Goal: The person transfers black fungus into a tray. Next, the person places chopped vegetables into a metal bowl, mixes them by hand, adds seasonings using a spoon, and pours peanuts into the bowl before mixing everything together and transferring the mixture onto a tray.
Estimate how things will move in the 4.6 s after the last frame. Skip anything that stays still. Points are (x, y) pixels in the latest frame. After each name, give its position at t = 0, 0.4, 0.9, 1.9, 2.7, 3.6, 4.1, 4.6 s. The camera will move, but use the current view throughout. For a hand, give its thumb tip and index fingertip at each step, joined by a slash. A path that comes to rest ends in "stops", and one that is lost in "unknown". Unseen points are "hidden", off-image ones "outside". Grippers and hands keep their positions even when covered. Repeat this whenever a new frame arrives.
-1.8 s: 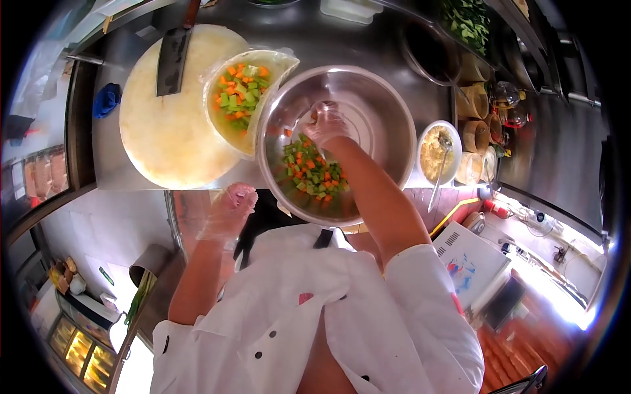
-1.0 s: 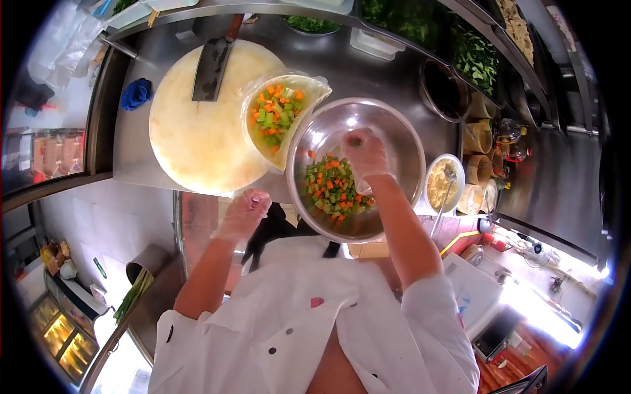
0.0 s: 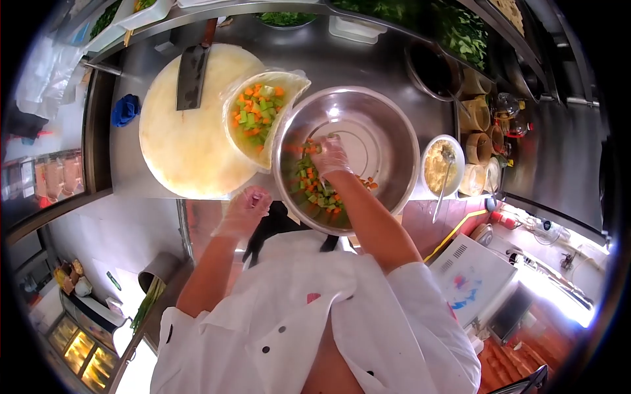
round plastic-lined bowl of diced vegetables: (260, 115) (260, 115) (260, 115) (260, 115) (223, 142) (149, 70) (152, 55) (156, 62)
left hand: (271, 196)/(265, 196) (267, 199)/(261, 198) (268, 201)/(262, 196) (259, 196)/(255, 190) (194, 169)/(192, 172) (128, 81)/(126, 87) (133, 61)/(128, 57) (135, 7)/(138, 9)
right hand: (314, 152)/(317, 140) (333, 152)/(331, 149) (302, 144)/(311, 129) (256, 107)/(261, 100) (349, 172)/(355, 154) (353, 163)/(353, 146) (357, 170)/(361, 143) (338, 167)/(361, 131)

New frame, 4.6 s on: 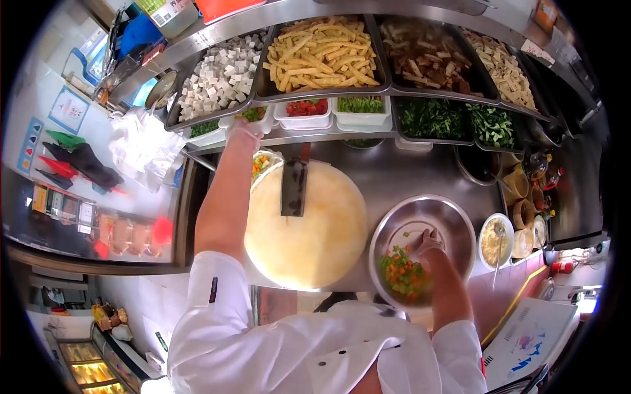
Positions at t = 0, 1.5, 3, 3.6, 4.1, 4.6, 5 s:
white rectangular tub of diced carrots and greens: (252, 117) (435, 242) (318, 242) (305, 244) (292, 210) (249, 168) (249, 117)
left hand: (243, 120)/(244, 121) (416, 251)/(406, 250) (302, 277)/(306, 268) (299, 281)/(300, 271) (288, 252)/(287, 238) (247, 207)/(250, 199) (238, 127)/(246, 127)
right hand: (415, 260)/(430, 228) (444, 238)/(441, 234) (441, 229)/(440, 227) (459, 231)/(462, 225) (468, 242)/(473, 235) (450, 237)/(453, 230) (460, 259)/(459, 257)

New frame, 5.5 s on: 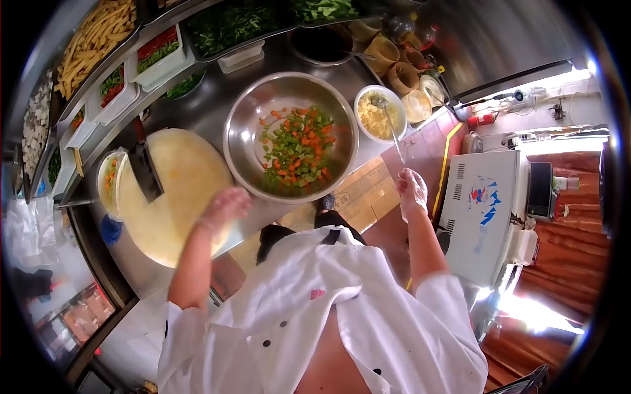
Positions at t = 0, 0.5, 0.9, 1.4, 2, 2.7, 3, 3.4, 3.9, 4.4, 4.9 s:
large steel mixing bowl: (291, 137) (287, 132) (298, 130) (298, 130) (298, 130) (298, 130) (298, 130) (298, 130) (294, 133) (356, 120) (404, 104)
left hand: (243, 192)/(244, 194) (275, 181)/(266, 184) (343, 165)/(337, 164) (344, 145)/(338, 146) (306, 138)/(305, 137) (248, 161)/(242, 151) (210, 185)/(207, 183) (130, 193)/(127, 190) (273, 186)/(267, 189) (331, 188)/(320, 184) (392, 162)/(373, 158)
right hand: (408, 172)/(404, 171) (441, 134)/(439, 133) (443, 118)/(441, 116) (446, 137)/(445, 137) (436, 154)/(435, 155) (416, 178)/(415, 178) (411, 179)/(409, 180) (416, 199)/(413, 200) (430, 185)/(428, 179) (448, 107)/(449, 111) (449, 88)/(444, 89)

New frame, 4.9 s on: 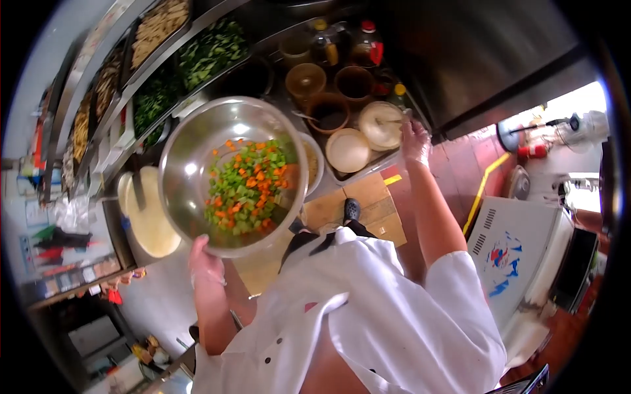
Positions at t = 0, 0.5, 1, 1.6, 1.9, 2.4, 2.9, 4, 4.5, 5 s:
large steel mixing bowl: (233, 176) (222, 173) (235, 170) (242, 167) (244, 166) (239, 176) (229, 187) (231, 179) (246, 150) (245, 145)
small metal seasoning spoon: (389, 121) (387, 123) (395, 121) (406, 122) (316, 145) (354, 147) (360, 147) (362, 153) stops
left hand: (204, 236)/(204, 227) (182, 224)/(181, 216) (182, 216)/(187, 203) (189, 211)/(194, 196) (195, 207)/(193, 197) (193, 218)/(194, 209) (188, 231)/(189, 219) (190, 221)/(189, 212) (199, 183)/(191, 170) (199, 174)/(195, 160)
right hand: (404, 120)/(400, 122) (396, 124)/(394, 121) (411, 118)/(407, 125) (429, 120)/(420, 126) (347, 144)/(344, 147) (371, 145)/(370, 146) (383, 137)/(379, 145) (381, 127)/(396, 119) (354, 77)/(358, 79) (375, 79)/(377, 88)

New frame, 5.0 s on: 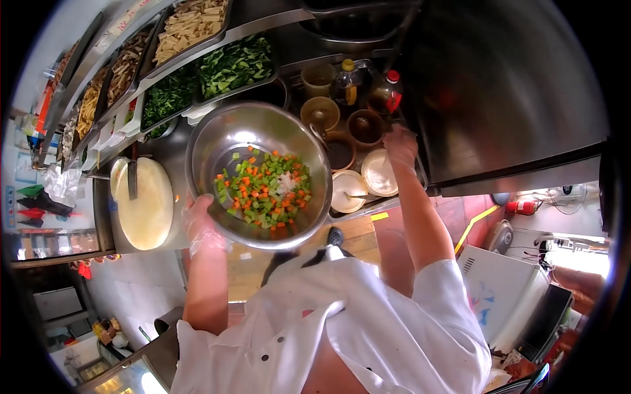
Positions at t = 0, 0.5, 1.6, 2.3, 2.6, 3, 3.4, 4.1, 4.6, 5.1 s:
large steel mixing bowl: (258, 175) (259, 174) (259, 173) (258, 172) (258, 172) (211, 193) stops
small metal ladle: hidden (292, 168) hidden (287, 169) (315, 164) hidden hidden hidden hidden hidden
left hand: (210, 197)/(207, 181) (210, 197)/(196, 171) (210, 198)/(200, 174) (206, 195)/(192, 169) (206, 196)/(192, 172) (173, 239)/(172, 235) (209, 249)/(212, 246) (179, 198)/(181, 194) (110, 187)/(111, 185) (180, 229)/(193, 231)
right hand: (389, 129)/(388, 137) (331, 187)/(326, 180) (384, 134)/(386, 142) (327, 211)/(313, 203) (368, 183)/(357, 190) (385, 137)/(387, 134) (380, 177)/(396, 169) (362, 269)/(369, 263) (367, 284)/(371, 280) (363, 293)/(369, 287)

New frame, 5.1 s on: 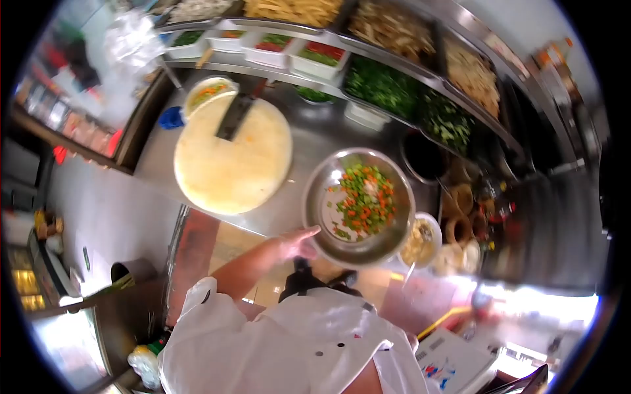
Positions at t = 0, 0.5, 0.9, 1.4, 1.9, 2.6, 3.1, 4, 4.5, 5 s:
large steel mixing bowl: (358, 208) (353, 205) (352, 228) (367, 229) (370, 265) (372, 263) (369, 227) (336, 213) (327, 246) (339, 198)
left hand: (319, 226)/(318, 231) (331, 256)/(329, 256) (338, 276)/(341, 268) (355, 272)/(354, 269) (361, 299)/(365, 284) (361, 299)/(364, 284) (355, 273)/(358, 262) (312, 259)/(316, 256) (314, 283)/(326, 273) (320, 247)/(324, 245)
right hand: (403, 336)/(408, 333) (398, 337)/(397, 336) (391, 340)/(390, 341) (392, 343)/(389, 342) (403, 340)/(401, 338) (389, 349)/(388, 345) (395, 356)/(393, 345) (367, 365)/(367, 360) (367, 339)/(368, 335) (376, 330)/(376, 327)

